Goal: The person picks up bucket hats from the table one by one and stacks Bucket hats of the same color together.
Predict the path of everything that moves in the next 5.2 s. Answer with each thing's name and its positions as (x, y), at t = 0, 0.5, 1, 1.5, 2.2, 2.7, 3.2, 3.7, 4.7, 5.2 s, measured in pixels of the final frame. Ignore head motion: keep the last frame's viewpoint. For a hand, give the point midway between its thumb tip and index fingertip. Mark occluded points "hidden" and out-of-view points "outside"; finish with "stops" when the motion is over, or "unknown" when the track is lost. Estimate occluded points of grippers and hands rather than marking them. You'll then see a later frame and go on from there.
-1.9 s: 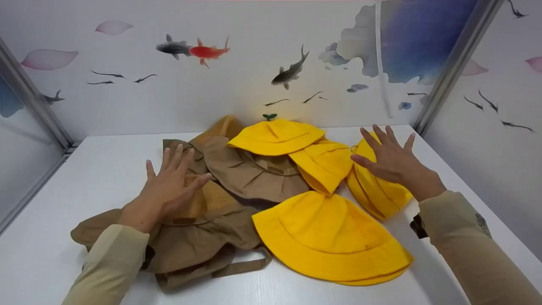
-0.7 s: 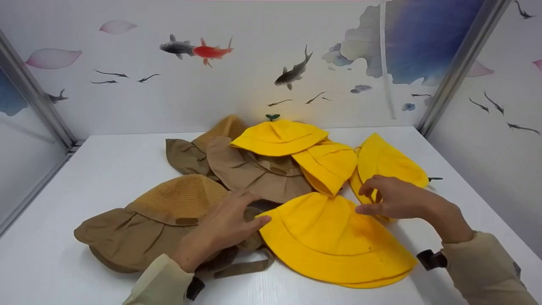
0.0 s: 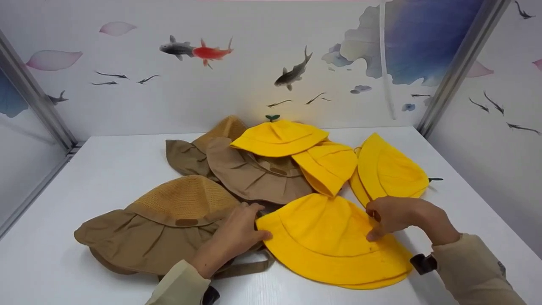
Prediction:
yellow bucket hat with sprout: (334, 239) (335, 237) (311, 223) (275, 198) (256, 201) (255, 202) (251, 205) stops
left hand: (273, 221) (273, 224) (256, 204) (238, 192) (220, 194) (218, 194) (215, 196) stops
right hand: (370, 232) (371, 228) (350, 220) (322, 193) (302, 190) (300, 185) (308, 181) (317, 171) (334, 137) (325, 130)

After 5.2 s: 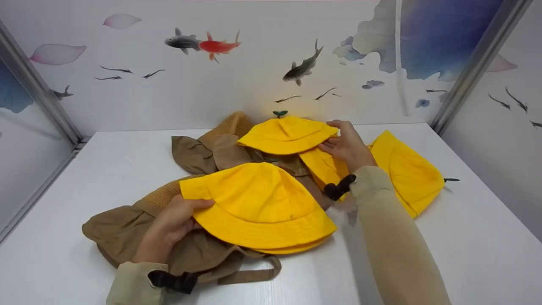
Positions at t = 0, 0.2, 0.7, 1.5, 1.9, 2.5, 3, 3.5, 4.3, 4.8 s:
yellow bucket hat with sprout: (258, 207) (258, 207) (260, 207) (259, 207) (259, 207) (258, 210) (248, 228) (248, 242) hidden hidden
yellow bucket hat with sprout: (287, 135) (286, 134) (286, 132) (296, 127) (305, 126) (283, 150) (263, 179) (256, 196) (252, 200) (256, 201)
left hand: (219, 198) (219, 198) (220, 199) (219, 198) (221, 196) (206, 175) (212, 176) (219, 190) stops
right hand: (335, 127) (334, 124) (323, 131) (323, 130) (321, 132) (295, 163) (274, 199) (270, 225) (277, 227) (314, 188)

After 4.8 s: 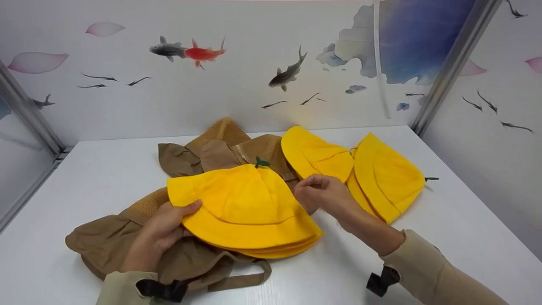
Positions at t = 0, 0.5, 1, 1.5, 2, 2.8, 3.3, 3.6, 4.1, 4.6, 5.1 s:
yellow bucket hat with sprout: (244, 205) (244, 204) (244, 204) (244, 204) (244, 205) (243, 205) (243, 223) (244, 238) hidden hidden hidden
yellow bucket hat with sprout: (318, 158) (318, 158) (317, 162) (318, 159) (324, 153) (291, 149) (247, 168) (227, 189) (235, 199) stops
left hand: (207, 199) (207, 198) (207, 198) (207, 198) (207, 197) (197, 186) (194, 184) (195, 188) (183, 181) (205, 190) (208, 195)
right hand: (301, 191) (341, 175) (326, 188) (332, 175) (332, 157) (306, 156) (275, 183) (265, 199) (282, 216) (283, 214) (287, 212)

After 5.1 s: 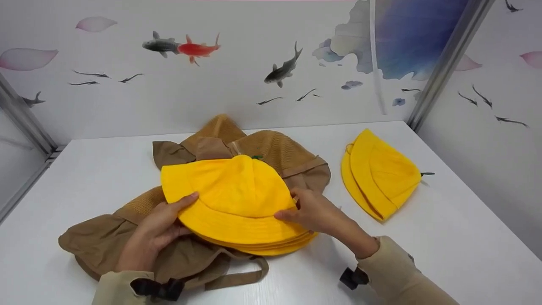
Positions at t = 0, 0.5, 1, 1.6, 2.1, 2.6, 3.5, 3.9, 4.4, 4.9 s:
yellow bucket hat with sprout: (232, 198) (234, 199) (236, 199) (236, 200) (237, 200) (237, 199) (237, 200) (237, 200) (237, 200) (226, 217)
yellow bucket hat with sprout: (380, 174) (380, 174) (380, 174) (380, 174) (379, 172) (376, 163) (371, 145) (350, 140) (309, 140) (263, 163)
right hand: (284, 209) (302, 206) (359, 175) (404, 204) (391, 202) unknown

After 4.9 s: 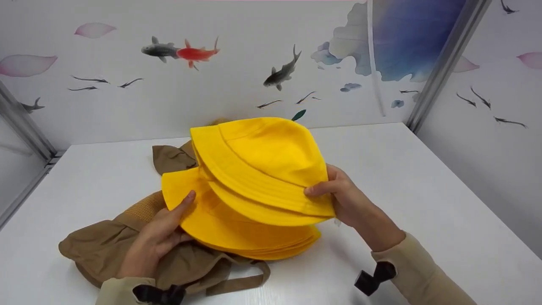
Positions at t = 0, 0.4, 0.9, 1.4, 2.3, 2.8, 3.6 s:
yellow bucket hat with sprout: (227, 221) (220, 236) hidden hidden hidden hidden hidden
yellow bucket hat with sprout: (263, 169) (247, 185) (237, 197) (237, 198) (242, 198) (251, 193) (308, 152)
left hand: (203, 195) (199, 194) (208, 201) (210, 202) (219, 198) (225, 195) (210, 187)
right hand: (305, 182) (284, 195) (274, 207) (286, 205) (287, 210) (292, 203) (344, 161)

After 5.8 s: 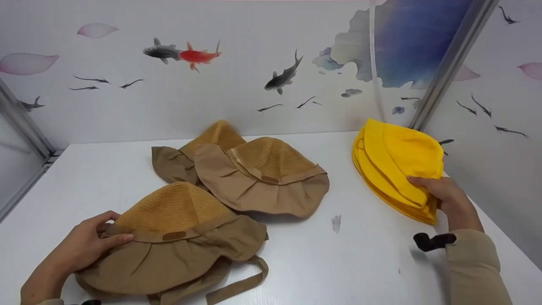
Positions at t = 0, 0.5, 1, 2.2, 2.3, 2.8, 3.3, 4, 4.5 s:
olive-brown hat with woven crown and strap: (172, 240) (172, 237) (174, 234) (189, 212) (193, 210) (205, 209) (227, 214) (229, 229) (230, 249)
tan hat with woven crown: (264, 176) (264, 176) (264, 176) (271, 173) (273, 173) (306, 154) (329, 137) (277, 149) (249, 176)
left hand: (137, 230) (140, 225) (138, 218) (147, 198) (154, 194) (168, 193) (195, 193) (204, 192) (191, 195)
right hand: (418, 181) (419, 182) (426, 159) (314, 171) (315, 170) (352, 141) (376, 127) (339, 132) (309, 150)

